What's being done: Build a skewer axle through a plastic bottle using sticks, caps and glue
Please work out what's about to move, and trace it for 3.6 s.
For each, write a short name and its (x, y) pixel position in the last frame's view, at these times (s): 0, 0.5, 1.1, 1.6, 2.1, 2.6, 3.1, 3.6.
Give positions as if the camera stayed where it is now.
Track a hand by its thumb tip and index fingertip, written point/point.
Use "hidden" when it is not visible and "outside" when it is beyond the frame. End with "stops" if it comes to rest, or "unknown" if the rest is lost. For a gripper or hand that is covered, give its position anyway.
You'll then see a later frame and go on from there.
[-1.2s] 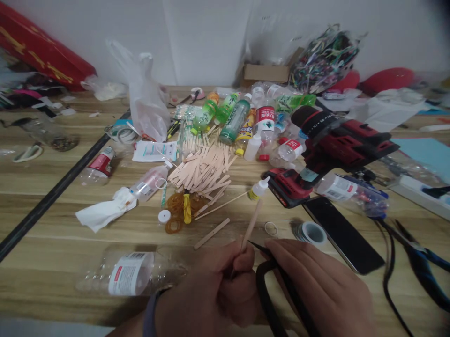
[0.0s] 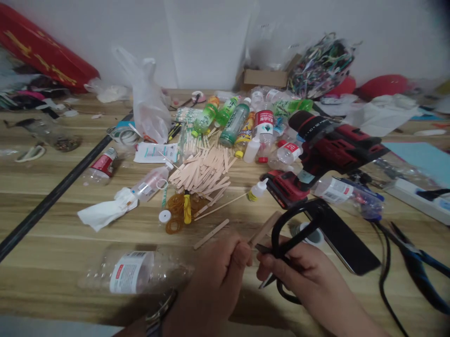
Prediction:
black scissors: (281, 247) (286, 241) (271, 241) (265, 232) stops
wooden popsicle stick: (257, 235) (245, 225) (254, 258) (264, 235) (277, 240) (293, 246) (293, 249) (280, 264)
wooden popsicle stick: (212, 233) (212, 233) (212, 233) (212, 233) (217, 228) (268, 229) (263, 226) (265, 224)
thin bamboo skewer: hidden hidden hidden hidden (209, 238) (245, 244) (241, 242) (239, 242)
left hand: (244, 241)/(247, 268) (237, 225)/(239, 258) (233, 274)/(235, 287) (217, 256)/(217, 264) (218, 269)/(216, 278) (218, 252)/(224, 257) (214, 251)/(223, 253) (218, 248)/(229, 252)
right hand: (253, 249)/(260, 277) (270, 245)/(273, 254) (266, 252)/(262, 240) (261, 239)/(254, 248) (225, 229)/(223, 234) (272, 243)/(272, 256) (270, 242)/(269, 252) (272, 248)/(266, 246)

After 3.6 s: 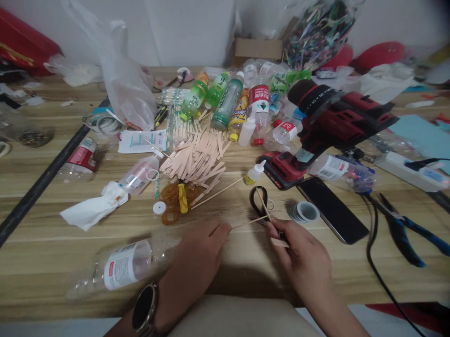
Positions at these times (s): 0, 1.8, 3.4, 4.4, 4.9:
wooden popsicle stick: (280, 243) hidden (322, 223) (281, 227) (264, 250)
wooden popsicle stick: (265, 208) (275, 225) (279, 240) (286, 238) (275, 235)
clear plastic bottle with cut-out and white label: (127, 264) (132, 244) (130, 251) (136, 252) (135, 247)
thin bamboo skewer: (238, 227) (194, 247) (193, 246) (197, 248) (258, 240)
left hand: (217, 234)/(228, 237) (249, 247)/(259, 253) (256, 239)/(270, 243) (263, 242)/(269, 250) (253, 237)/(252, 252)
right hand: (271, 229)/(265, 228) (277, 242)/(274, 261) (313, 226)/(293, 205) (287, 240)/(264, 230) (267, 254)/(254, 230)

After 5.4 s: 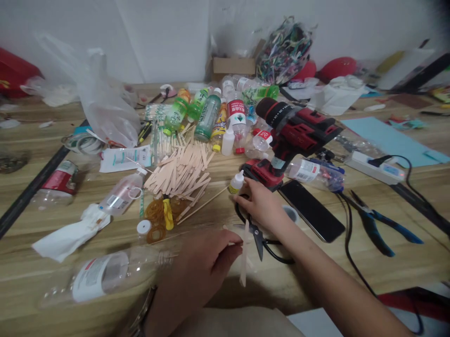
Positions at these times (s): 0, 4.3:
clear plastic bottle with cut-out and white label: (103, 274) (101, 263)

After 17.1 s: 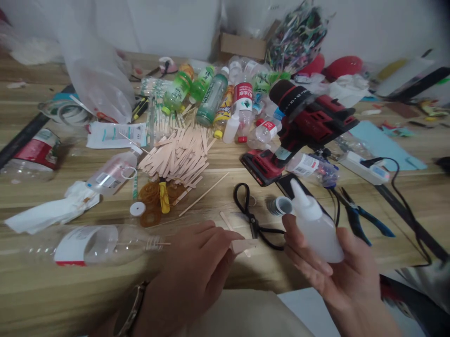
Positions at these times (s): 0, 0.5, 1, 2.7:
wooden popsicle stick: (233, 232) (243, 227) (241, 225) (233, 228)
glue bottle with yellow label: (316, 227) (348, 261) (337, 254) (250, 165)
right hand: (336, 229)/(299, 221) (347, 274)/(336, 238) (331, 269)/(319, 233) (239, 172)/(242, 163)

